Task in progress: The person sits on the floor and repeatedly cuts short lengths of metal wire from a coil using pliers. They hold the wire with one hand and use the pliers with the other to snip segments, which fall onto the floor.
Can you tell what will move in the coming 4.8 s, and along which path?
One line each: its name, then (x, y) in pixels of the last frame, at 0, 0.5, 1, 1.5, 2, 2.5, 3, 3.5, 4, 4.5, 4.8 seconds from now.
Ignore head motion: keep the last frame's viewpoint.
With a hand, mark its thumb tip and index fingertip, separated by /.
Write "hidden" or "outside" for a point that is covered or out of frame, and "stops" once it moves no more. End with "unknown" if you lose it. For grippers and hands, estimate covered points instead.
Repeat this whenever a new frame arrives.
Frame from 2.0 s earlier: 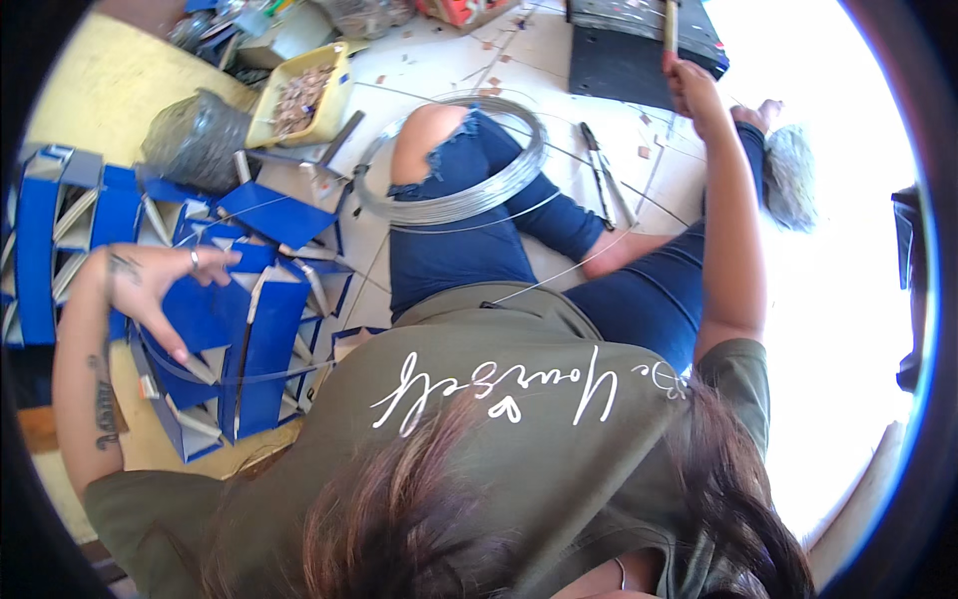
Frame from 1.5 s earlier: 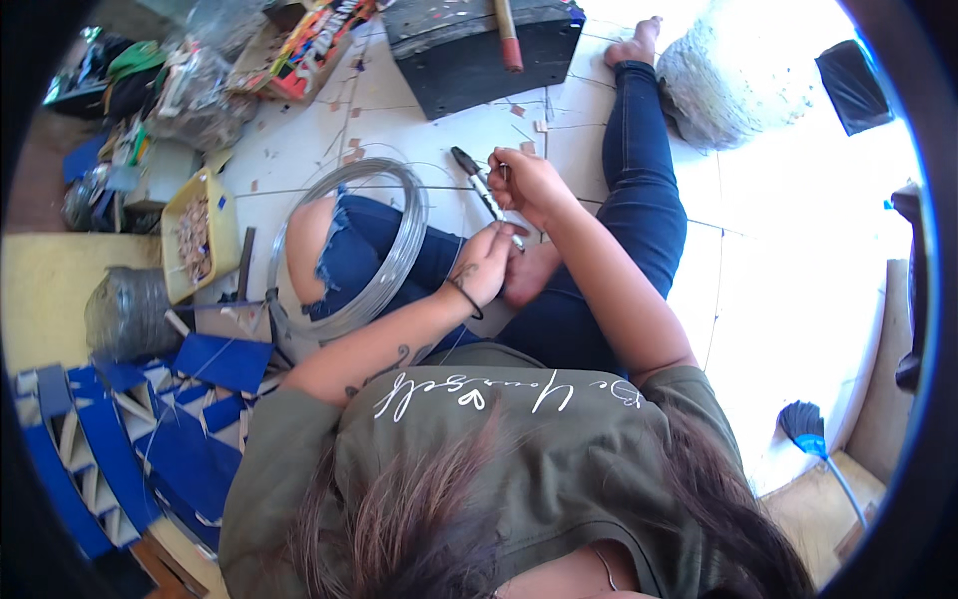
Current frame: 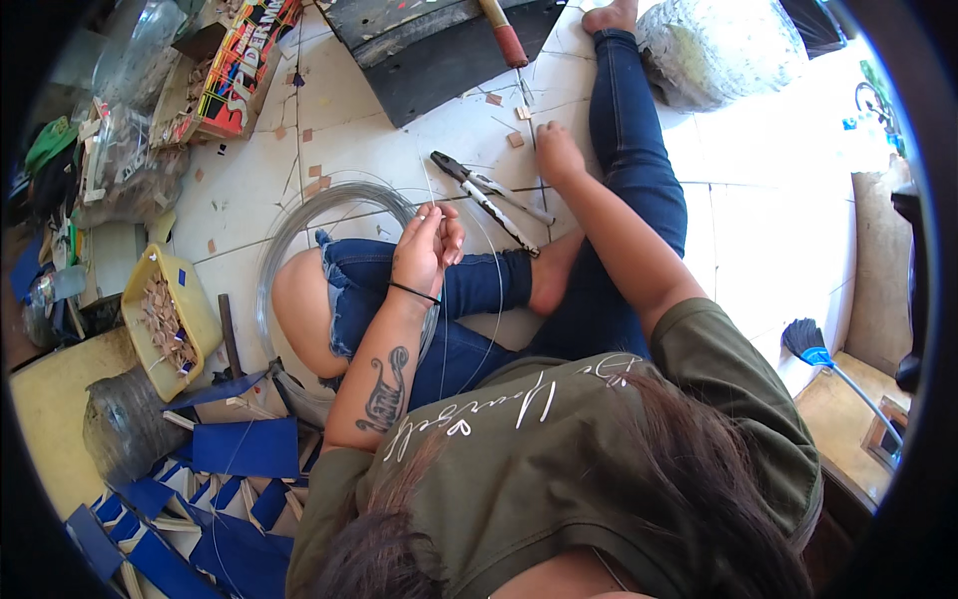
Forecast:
left hand: (437, 207)/(452, 212) (440, 209)/(458, 214) (445, 208)/(464, 215) (447, 208)/(466, 215) stops
right hand: (545, 145)/(541, 139) (512, 91)/(536, 76) (551, 89)/(542, 75) (558, 125)/(545, 107) (493, 90)/(498, 91) (507, 123)/(513, 120) (504, 121)/(507, 124) (494, 165)/(497, 161) (486, 161)/(490, 158) (564, 121)/(566, 120) (557, 117)/(532, 98)

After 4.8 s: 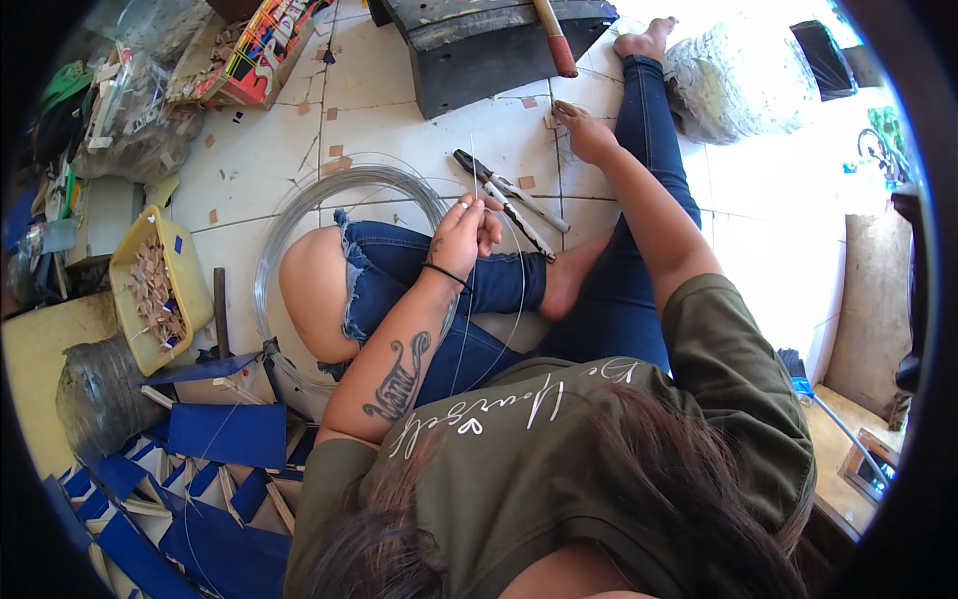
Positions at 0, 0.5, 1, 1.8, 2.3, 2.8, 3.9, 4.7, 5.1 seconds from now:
long-handled metal pliers: (501, 192) (501, 192) (501, 192) (501, 192) (501, 192) (501, 192) (501, 192) (552, 181) (534, 199)
bunch of short cut wire pieces: (563, 120) (564, 141) (575, 153) (571, 149) (571, 142) (621, 66) hidden hidden hidden
right hand: (579, 131)/(557, 109) (575, 171)/(552, 147) (576, 179)/(597, 158) (572, 159)/(581, 151) (573, 147)/(579, 144) (621, 65)/(622, 77) (535, 189)/(555, 148) (580, 244)/(555, 211) (574, 275)/(544, 236)

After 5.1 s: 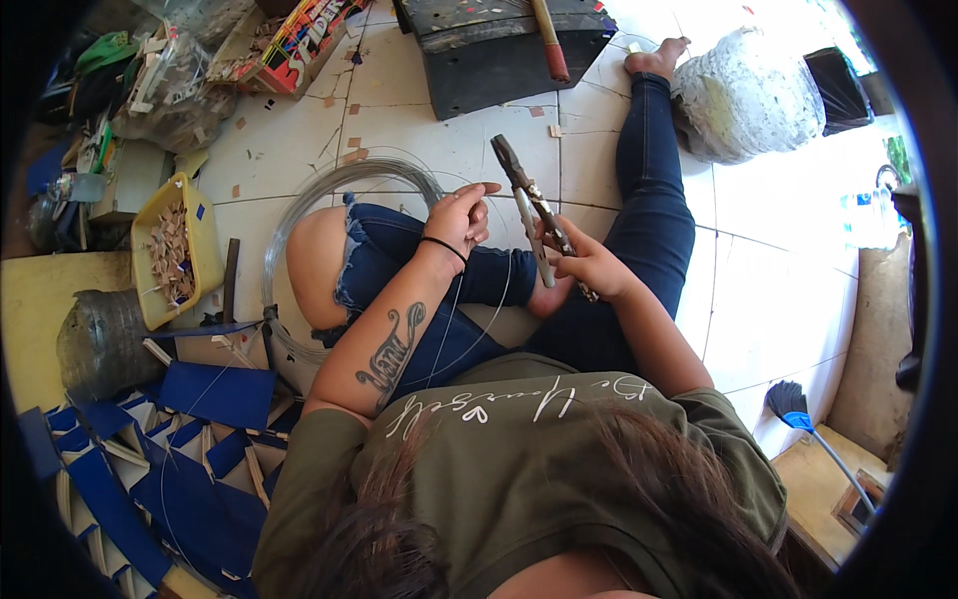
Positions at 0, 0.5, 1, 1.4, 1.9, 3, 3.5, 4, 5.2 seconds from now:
silver wire strand from coil: (484, 183) (494, 187) (497, 187) (494, 201) (489, 207) (484, 206) (486, 179) (487, 185) (485, 209)
left hand: (481, 189)/(497, 189) (491, 190)/(508, 196) (499, 190)/(512, 200) (491, 203)/(500, 212) (491, 212)/(492, 220) (483, 214)/(480, 222) (485, 184)/(490, 193) (486, 186)/(491, 196) (484, 214)/(484, 217)
right hand: (561, 270)/(535, 231) (559, 267)/(540, 238) (559, 267)/(538, 233) (550, 248)/(538, 233) (535, 234)/(534, 232) (549, 225)/(550, 218) (553, 235)/(530, 213) (553, 244)/(537, 219) (535, 238)/(536, 237)

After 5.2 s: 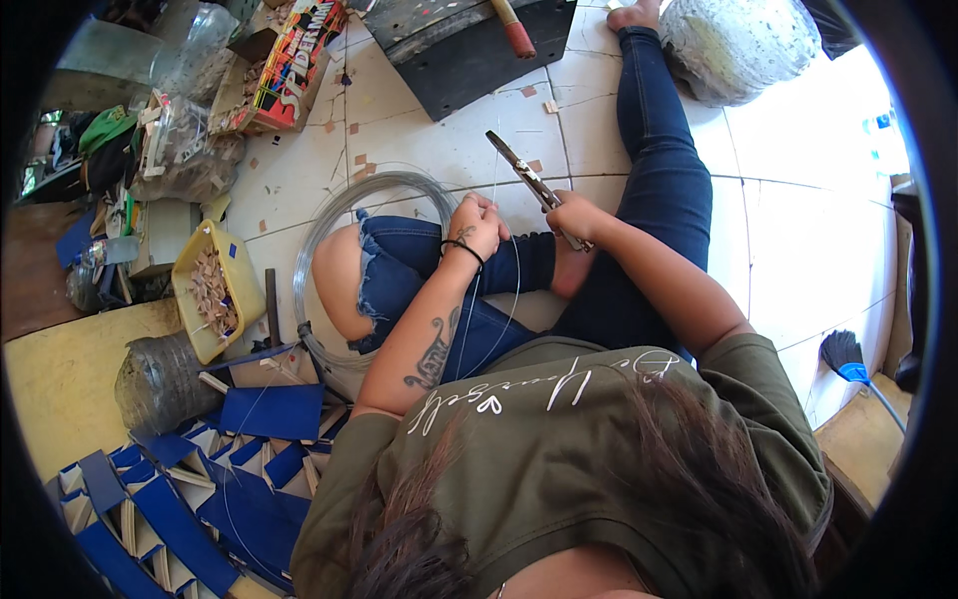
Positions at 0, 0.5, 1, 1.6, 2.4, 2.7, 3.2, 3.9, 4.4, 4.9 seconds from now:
silver wire strand from coil: (494, 199) (488, 192) (483, 184) (484, 178) (489, 176) (488, 176) (492, 179) (499, 210) (497, 207) (484, 193)
left hand: (493, 205)/(495, 207) (492, 197)/(491, 201) (483, 189)/(488, 191) (485, 183)/(489, 185) (490, 179)/(495, 183) (490, 179)/(494, 182) (494, 183)/(496, 182) (495, 219)/(497, 219) (493, 215)/(495, 216) (483, 200)/(486, 199)
right hand: (550, 219)/(552, 217) (551, 224)/(542, 217) (563, 238)/(547, 225) (565, 234)/(552, 219) (565, 233)/(545, 222) (566, 237)/(546, 230) (553, 226)/(548, 223) (550, 214)/(555, 220) (550, 216)/(552, 218) (566, 235)/(537, 207)

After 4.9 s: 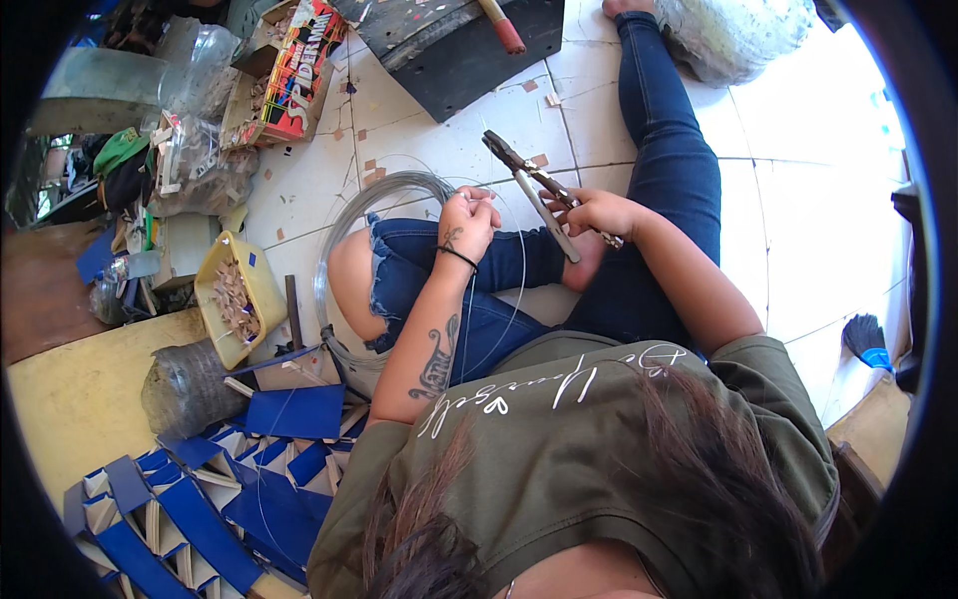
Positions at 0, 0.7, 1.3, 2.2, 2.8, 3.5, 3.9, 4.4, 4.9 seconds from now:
silver wire strand from coil: (489, 190) (498, 185) (502, 181) (487, 157) (498, 173) (508, 188) (495, 170) (501, 170) (506, 192)
left hand: (489, 197)/(492, 196) (495, 191)/(500, 189) (503, 188)/(505, 191) (485, 156)/(485, 159) (498, 170)/(499, 170) (508, 191)/(510, 194) (490, 172)/(495, 171) (499, 172)/(503, 172) (511, 198)/(509, 201)
right hand: (574, 228)/(545, 201) (563, 220)/(559, 225) (555, 218)/(559, 221) (568, 226)/(549, 212) (561, 211)/(556, 208) (560, 207)/(559, 206) (567, 219)/(547, 203) (569, 223)/(550, 220) (562, 210)/(564, 212)

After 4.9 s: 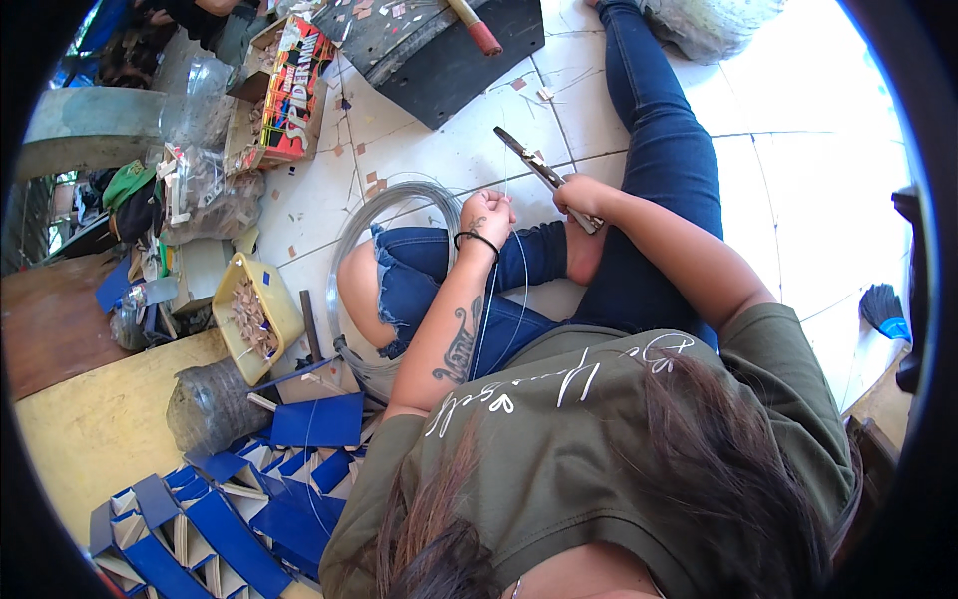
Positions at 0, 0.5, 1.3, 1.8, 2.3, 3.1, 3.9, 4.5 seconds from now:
silver wire strand from coil: (504, 192) (506, 186) (492, 170) (502, 184) (508, 187) (494, 172) (496, 189) (500, 182)
left hand: (510, 198)/(508, 201) (506, 191)/(508, 195) (491, 171)/(494, 172) (503, 189)/(505, 193) (510, 194)/(511, 197) (491, 174)/(496, 176) (503, 194)/(503, 198) (505, 188)/(504, 192)
right hand: (561, 205)/(564, 207) (559, 203)/(563, 206) (570, 219)/(549, 214) (562, 200)/(561, 198) (561, 205)/(563, 200) (565, 217)/(541, 205) (558, 207)/(559, 205) (560, 208)/(560, 201)

